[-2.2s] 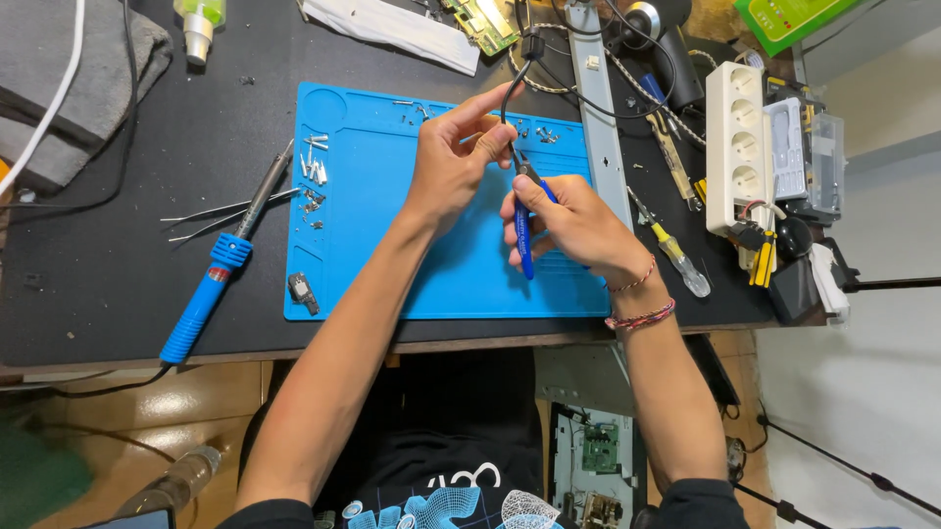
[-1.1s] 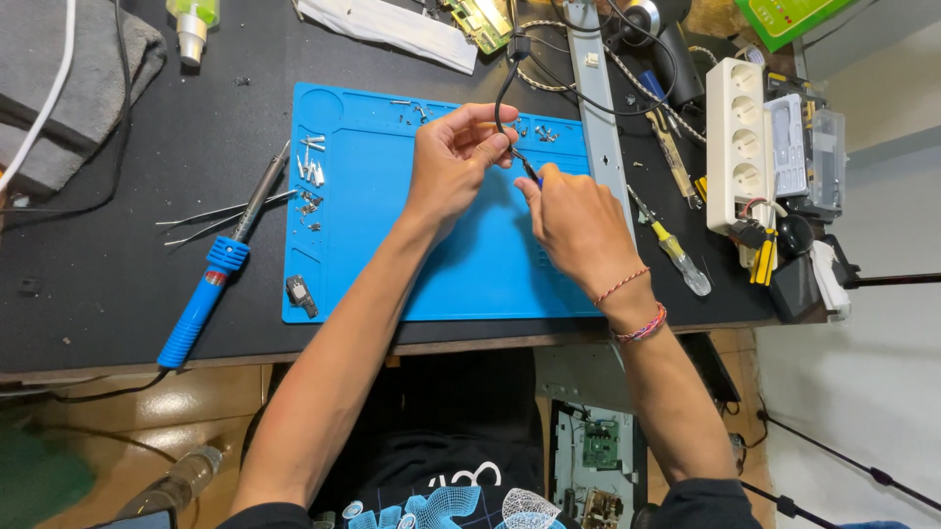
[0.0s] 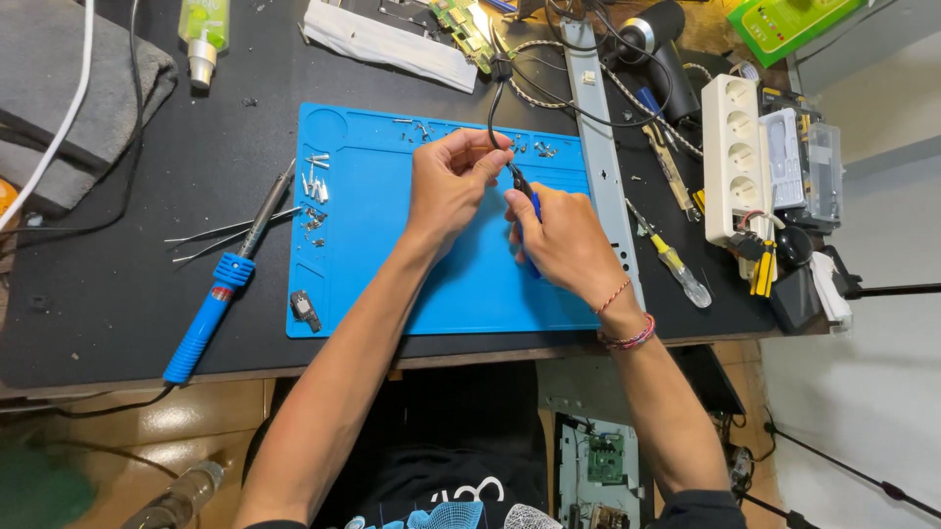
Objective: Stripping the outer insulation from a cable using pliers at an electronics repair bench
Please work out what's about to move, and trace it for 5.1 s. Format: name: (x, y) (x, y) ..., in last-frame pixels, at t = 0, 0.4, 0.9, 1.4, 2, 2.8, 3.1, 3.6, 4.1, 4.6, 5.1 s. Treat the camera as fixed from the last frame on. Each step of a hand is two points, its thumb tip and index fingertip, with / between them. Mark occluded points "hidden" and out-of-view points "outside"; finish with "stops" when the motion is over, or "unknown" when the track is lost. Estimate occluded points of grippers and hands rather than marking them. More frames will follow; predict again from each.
blue-handled cutting pliers: (526, 197) (526, 206) (538, 189) (539, 197) (544, 208) (557, 192) (578, 174) (578, 168) (581, 174) (562, 171) (575, 172)
black cable: (501, 73) (511, 78) (506, 58) (500, 69) (499, 87) (459, 101) (456, 105) (460, 110) (475, 109) (466, 109) (474, 125)
left hand: (509, 150)/(508, 135) (509, 155)/(512, 142) (520, 151)/(520, 144) (516, 165)/(519, 168) (526, 169)/(530, 174) (521, 179)/(532, 162) (506, 189)/(529, 171) (500, 166)/(509, 174) (518, 162)/(519, 154) (515, 157)/(515, 147) (528, 167)/(529, 168)
right hand: (508, 189)/(514, 230) (513, 193)/(509, 235) (513, 172)/(520, 221) (499, 188)/(537, 237) (515, 205)/(528, 239) (536, 193)/(554, 211) (531, 169)/(533, 153) (534, 161)/(533, 158) (529, 176)/(540, 164) (525, 156)/(531, 156) (548, 159)/(555, 157)

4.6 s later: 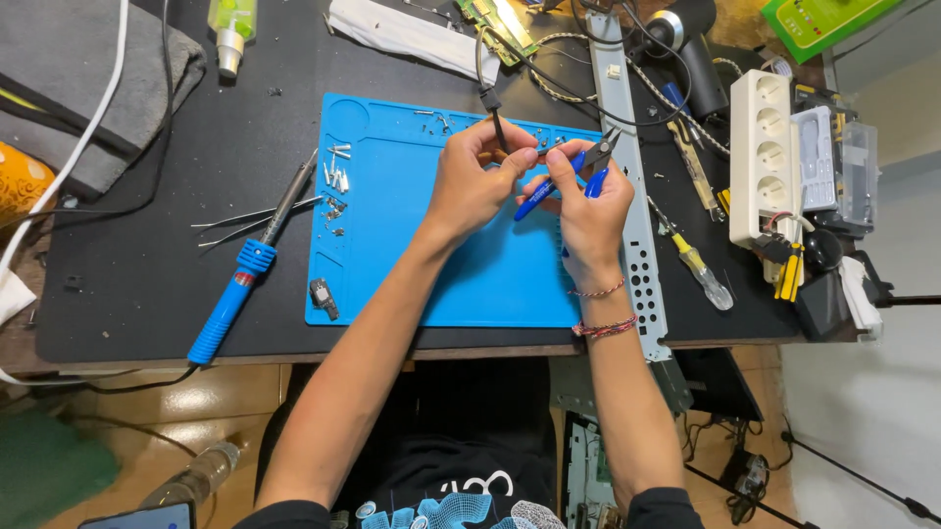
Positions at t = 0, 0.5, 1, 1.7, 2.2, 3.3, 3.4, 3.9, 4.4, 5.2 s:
blue-handled cutting pliers: (585, 166) (598, 167) (595, 174) (591, 174) (589, 180) (579, 177) (580, 177) (573, 175) (568, 178) (561, 174)
left hand: (538, 152)/(538, 141) (551, 162)/(552, 162) (548, 152)/(548, 153) (555, 166)/(554, 157) (564, 166)/(568, 153) (542, 173)/(548, 159) (541, 174)/(539, 176) (532, 166)/(526, 177) (537, 162)/(531, 176) (539, 147)/(533, 163)
right hand: (548, 150)/(554, 150) (571, 154)/(578, 152) (556, 160)/(561, 159) (571, 154)/(561, 162) (547, 170)/(547, 173) (541, 174)/(540, 182) (541, 174)/(540, 183) (537, 174)/(538, 178) (537, 169)/(529, 181) (527, 169)/(527, 181)

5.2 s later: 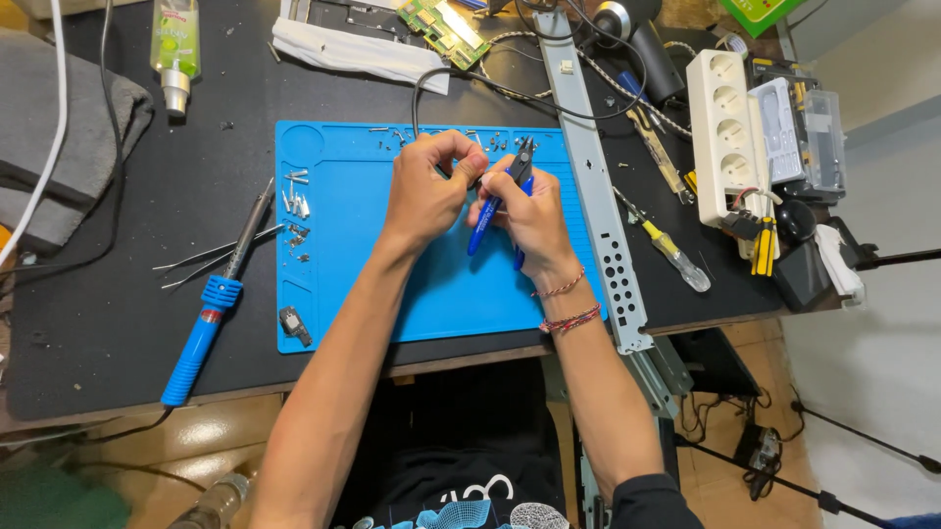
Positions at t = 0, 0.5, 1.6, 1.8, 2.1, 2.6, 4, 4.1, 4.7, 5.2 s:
blue-handled cutting pliers: (513, 178) (511, 177) (511, 224) (512, 232) (505, 228) (497, 236) (553, 227) (544, 239) (517, 242) (506, 225)
black cable: (415, 112) (409, 113) (416, 163) (413, 170) (402, 177) (401, 180) (396, 185) (399, 188) (407, 189) (399, 183)
left hand: (487, 153)/(484, 169) (483, 148)/(478, 163) (460, 205)/(457, 210) (453, 203)/(460, 208) (449, 214)/(455, 218) (448, 217)/(453, 221) (454, 223)/(454, 231) (455, 226)/(456, 233) (462, 228)/(462, 236) (464, 216)/(460, 222)
right hand: (478, 176)/(480, 188) (475, 174)/(475, 189) (494, 224)/(491, 231) (500, 239)/(502, 233) (504, 240)/(514, 231) (493, 250)/(506, 242) (528, 223)/(552, 254) (528, 244)/(556, 256) (512, 245)/(539, 257) (471, 228)/(484, 253)

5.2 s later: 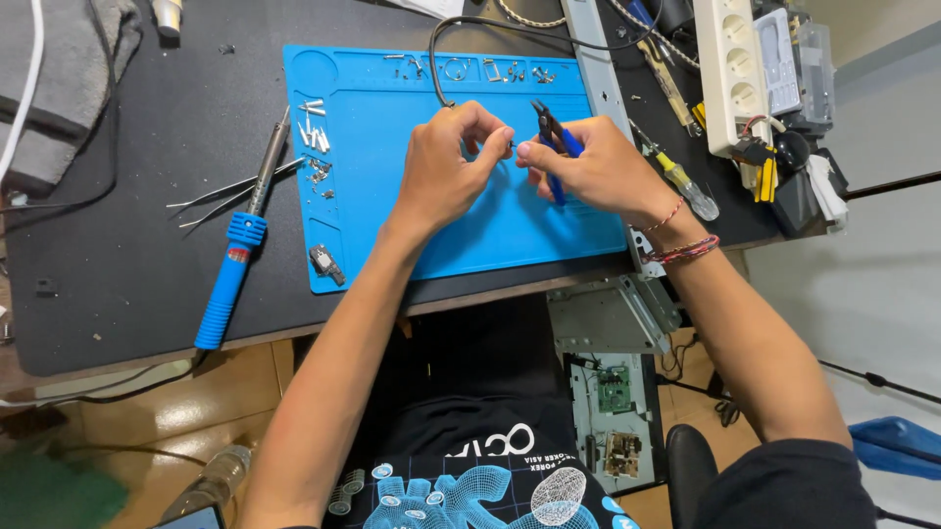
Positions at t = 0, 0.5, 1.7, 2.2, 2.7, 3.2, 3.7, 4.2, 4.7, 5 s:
blue-handled cutting pliers: (554, 141) (559, 129) (545, 115) (536, 109) (550, 118) (561, 122) (573, 130) (592, 180) (613, 138) (656, 156)
black cable: (443, 100) (446, 92) (447, 68) (438, 63) (448, 66) (458, 63) (463, 64) (442, 56) (468, 83) (479, 92)
left hand: (511, 133)/(505, 141) (512, 125)/(507, 136) (488, 99)/(485, 116) (483, 95)/(483, 113) (513, 92)/(507, 108) (501, 86)/(495, 117) (491, 82)/(486, 114) (457, 58)/(459, 93) (514, 93)/(499, 125) (523, 99)/(514, 129)
right hand: (519, 146)/(530, 173) (509, 138)/(517, 160) (482, 130)/(480, 148) (482, 127)/(477, 146) (504, 116)/(498, 135) (483, 126)/(481, 142) (498, 131)/(500, 157) (497, 181)/(500, 210) (552, 130)/(588, 101) (512, 135)/(502, 172)

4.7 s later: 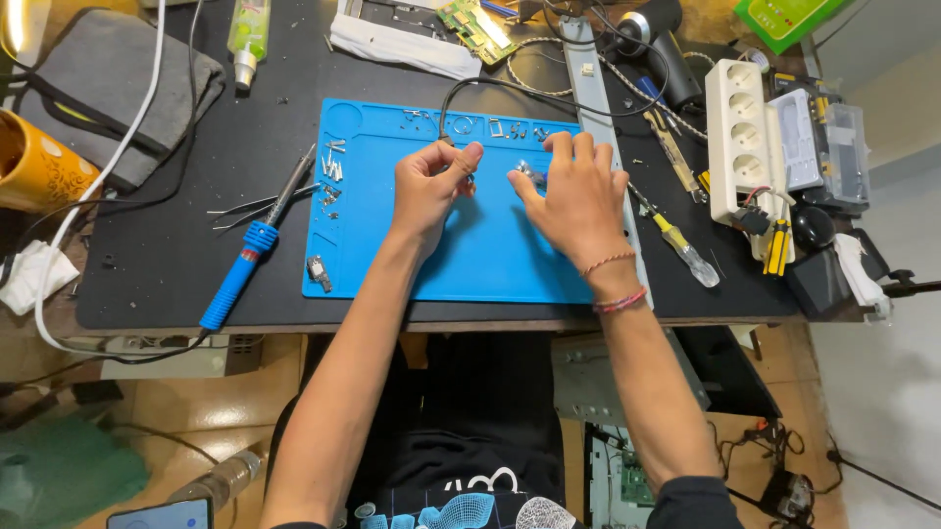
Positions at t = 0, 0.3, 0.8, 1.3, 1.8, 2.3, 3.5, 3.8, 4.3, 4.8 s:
blue-handled cutting pliers: (538, 179) (561, 191) stops
left hand: (481, 142)/(470, 168) (488, 147)/(484, 173) (495, 154)/(493, 175) (490, 149)/(487, 175) (491, 161)/(484, 179) (491, 177)/(492, 144) (490, 178)/(491, 176) (480, 164)/(483, 174) (490, 173)/(475, 167) (486, 191)/(478, 163)
right hand: (514, 175)/(552, 154) (469, 175)/(466, 207) (482, 175)/(474, 201) (483, 181)/(491, 214) (487, 185)/(493, 216) (505, 175)/(492, 201) (497, 158)/(500, 166) (487, 151)/(489, 165) (489, 152)/(487, 168) (497, 153)/(493, 171)

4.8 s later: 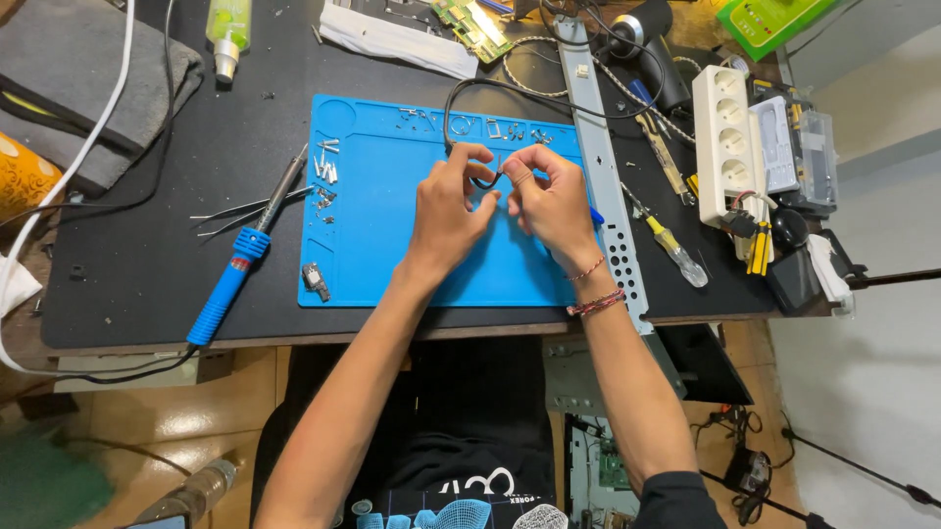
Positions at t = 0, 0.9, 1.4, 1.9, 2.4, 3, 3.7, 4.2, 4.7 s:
black cable: (448, 143) (486, 80) (482, 69) (477, 74) (475, 78) (477, 86) (480, 71) (478, 82) (499, 91)
left hand: (495, 196)/(489, 168) (497, 145)/(484, 114) (489, 130)/(481, 104) (485, 128)/(474, 105) (486, 131)/(476, 109) (486, 139)/(474, 117) (501, 156)/(500, 149) (498, 159)/(495, 160) (498, 167)/(492, 169)
right hand: (508, 159)/(504, 177) (524, 151)/(512, 167) (507, 149)/(500, 156) (500, 155)/(500, 168) (517, 177)/(518, 174) (489, 166)/(491, 163) (507, 145)/(505, 147) (505, 147)/(504, 163) (507, 165)/(505, 174)

